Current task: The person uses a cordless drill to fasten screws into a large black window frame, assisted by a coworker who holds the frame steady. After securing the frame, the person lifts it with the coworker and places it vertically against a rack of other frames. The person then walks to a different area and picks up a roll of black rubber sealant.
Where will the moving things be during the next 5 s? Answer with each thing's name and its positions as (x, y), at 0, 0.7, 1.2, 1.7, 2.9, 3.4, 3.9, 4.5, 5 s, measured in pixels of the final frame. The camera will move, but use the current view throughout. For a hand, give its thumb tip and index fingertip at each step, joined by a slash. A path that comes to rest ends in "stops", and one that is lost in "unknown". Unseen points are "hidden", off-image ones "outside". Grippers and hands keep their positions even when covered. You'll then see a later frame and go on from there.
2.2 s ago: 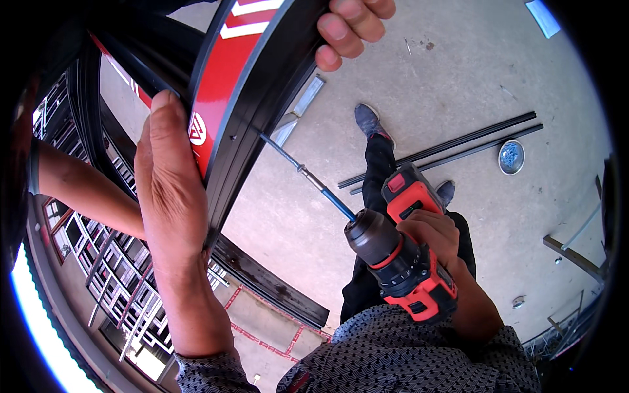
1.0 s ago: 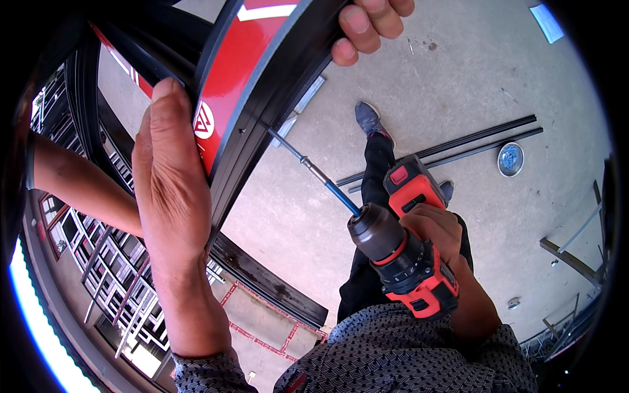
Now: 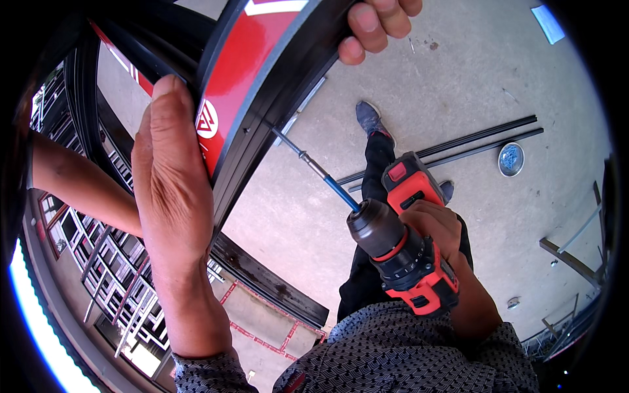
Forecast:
red and black cordless drill: (410, 253) (409, 246) (406, 236) (407, 236) (398, 235) (401, 248) (396, 251) (391, 250) (385, 243)
black window frame with red tape: (157, 57) (155, 51) (153, 54) (152, 51) (148, 79) (152, 85) (140, 86) stops
long blue screw: (287, 141) (287, 137) (286, 129) (285, 130) (285, 175) (295, 189) (282, 184) (270, 177) (267, 169)
left hand: (167, 116)/(198, 78) (108, 91)/(112, 64) (126, 20)/(144, 19) (134, 9)/(141, 9) (129, 27)/(146, 22) (121, 33)/(135, 28) (119, 38)/(131, 30) (125, 44)/(139, 37) (127, 47)/(142, 42)
right hand: (395, 237)/(403, 225) (396, 230)/(402, 217) (400, 216)/(401, 200) (400, 215)/(400, 197) (384, 231)/(389, 214) (389, 236)/(396, 223) (385, 236)/(395, 223) (381, 234)/(391, 218) (377, 227)/(383, 212)

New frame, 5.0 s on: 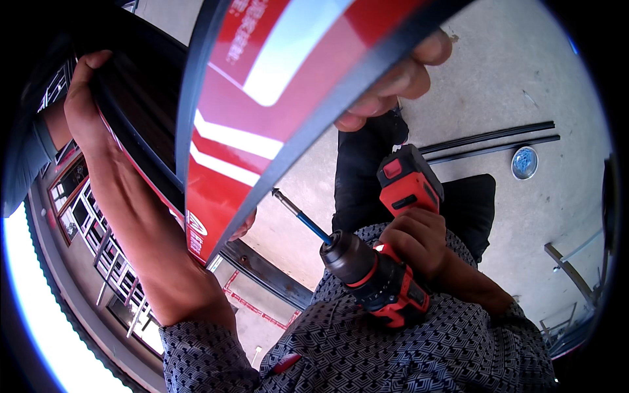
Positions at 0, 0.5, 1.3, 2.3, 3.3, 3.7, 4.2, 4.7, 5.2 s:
red and black cordless drill: (386, 267) (386, 267) (386, 273) (477, 263) (458, 280) (464, 276) (467, 262) (463, 253) (457, 251)
black window frame with red tape: (133, 108) (129, 109) (121, 115) (148, 85) (105, 122) (129, 103) (123, 108) (90, 123) (90, 123)
left hand: (114, 71)/(130, 62) (106, 66)/(136, 64) (109, 65)/(138, 66) (86, 54)/(126, 35) (220, 260)/(207, 252) (221, 255)/(210, 247) (212, 244)/(210, 239) (192, 122)/(156, 86) (197, 112)/(169, 92)
right hand: (381, 250)/(388, 238) (382, 249)/(388, 239) (381, 253)/(385, 241) (470, 268)/(476, 258) (444, 275)/(455, 253) (446, 269)/(459, 248) (447, 259)/(461, 242) (448, 262)/(460, 240) (445, 265)/(458, 241)

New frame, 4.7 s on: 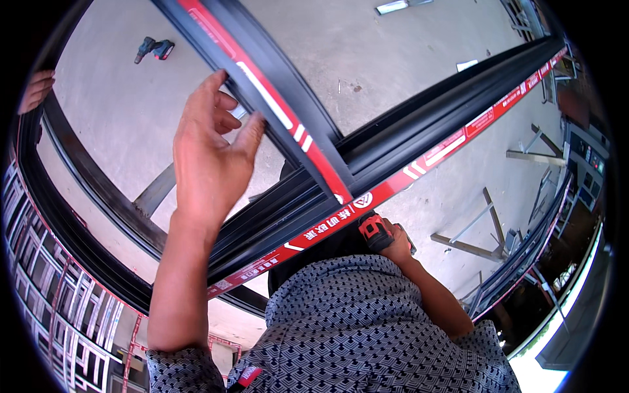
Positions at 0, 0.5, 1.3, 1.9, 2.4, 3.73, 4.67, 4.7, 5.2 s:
red and black cordless drill: (378, 232) (372, 235) (373, 232) (375, 272) (369, 283) (351, 261) (346, 248) stops
black window frame with red tape: (251, 69) (251, 69) (251, 69) (251, 69) (251, 69) (251, 69) (251, 69) (251, 69) (191, 74)
long blue screw: hidden hidden (196, 203) (309, 210) (332, 226) (307, 196) (272, 171) (270, 171) (275, 172)
left hand: (257, 123)/(228, 80) (247, 117)/(229, 91) (187, 201)/(212, 213) (307, 214)/(316, 218) (319, 223)/(328, 223) (296, 203)/(305, 202) (201, 193)/(199, 170) (181, 161)/(174, 139) (185, 28)/(184, 32)
right hand: (370, 240)/(374, 225) (366, 246)/(370, 229) (368, 242)/(372, 228) (363, 280)/(373, 257) (359, 286)/(366, 266) (345, 260)/(349, 244) (339, 247)/(344, 232) (338, 247)/(343, 231) (334, 250)/(341, 235)

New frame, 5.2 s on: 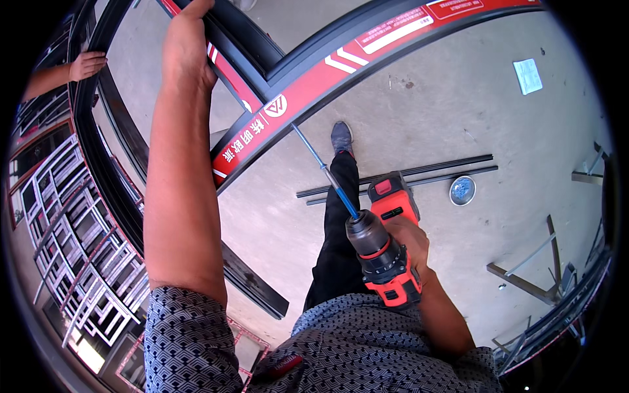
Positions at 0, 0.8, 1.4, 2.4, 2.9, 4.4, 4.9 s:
red and black cordless drill: (385, 248) (389, 245) (390, 244) (389, 249) (386, 246) (385, 233) (384, 230)
black window frame with red tape: (224, 44) (230, 48) (231, 42) (223, 51) (212, 53) (224, 46) (225, 43)
long blue screw: (309, 146) (320, 151) (327, 152) (329, 174) (320, 176) (330, 167) hidden
left hand: (210, 1)/(215, 8) (208, 4)/(225, 8) outside/(222, 3) outside/(211, 0) stops
right hand: (369, 251)/(379, 233) (374, 243)/(382, 229) (373, 241)/(382, 229) (373, 246)/(379, 234) (373, 243)/(380, 231) (370, 233)/(377, 220) (369, 229)/(377, 217)

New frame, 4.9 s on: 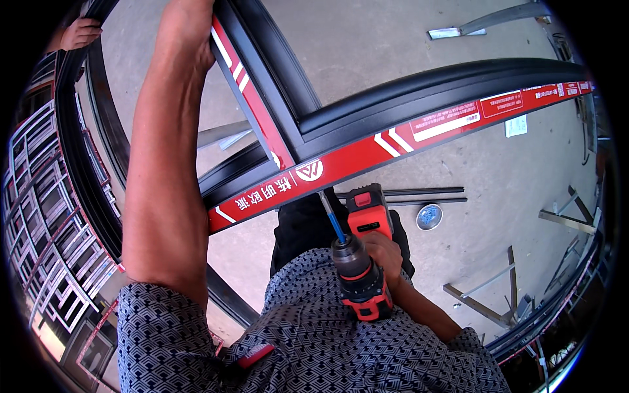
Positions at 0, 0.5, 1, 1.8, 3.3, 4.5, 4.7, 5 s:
red and black cordless drill: (364, 263) (363, 261) (363, 257) (372, 256) (395, 264) (456, 194) (459, 192) (474, 211)
black window frame with red tape: (241, 47) (240, 47) (245, 48) (256, 42) (245, 35) (278, 60) (245, 93) (231, 105)
left hand: outside outside outside outside outside (336, 224)/(312, 221) (294, 220)/(288, 227) (266, 225)/(268, 237)
right hand: (349, 260)/(359, 252) (349, 256)/(358, 247) (349, 255)/(358, 245) (362, 246)/(370, 238) (392, 271)/(399, 257) (441, 198)/(446, 193) (444, 189)/(447, 180) (452, 185)/(454, 177)

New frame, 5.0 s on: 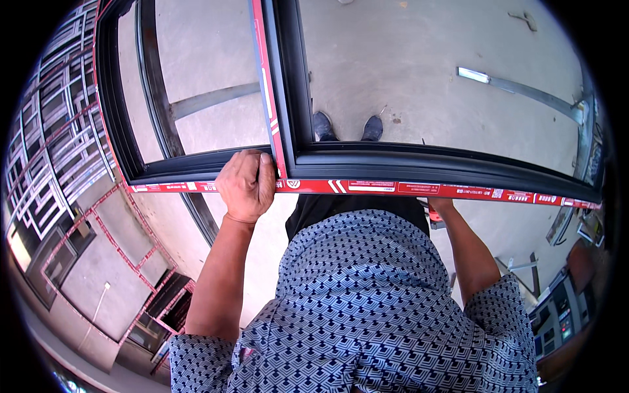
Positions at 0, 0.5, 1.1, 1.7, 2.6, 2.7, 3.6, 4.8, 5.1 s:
red and black cordless drill: (432, 213) (439, 210) (429, 195) (406, 167) (398, 167) (398, 168) (361, 198) (354, 225) (354, 224)
black window frame with red tape: (275, 69) (292, 65) (302, 20) (326, 1) (317, 5) stops
left hand: (266, 155)/(264, 164) (274, 157)/(272, 162) (292, 152)/(287, 164) (319, 139)/(310, 150) (290, 179)/(281, 171) (306, 184)/(300, 177) (353, 201)/(358, 203) (350, 225)/(356, 229) (348, 227)/(355, 230)
right hand: (421, 185)/(425, 179) (422, 180)/(426, 173) (406, 167)/(409, 158) (403, 179)/(413, 162) (397, 179)/(390, 161) (402, 180)/(391, 161) (441, 204)/(427, 198) (381, 56)/(378, 49) (365, 71)/(362, 64)

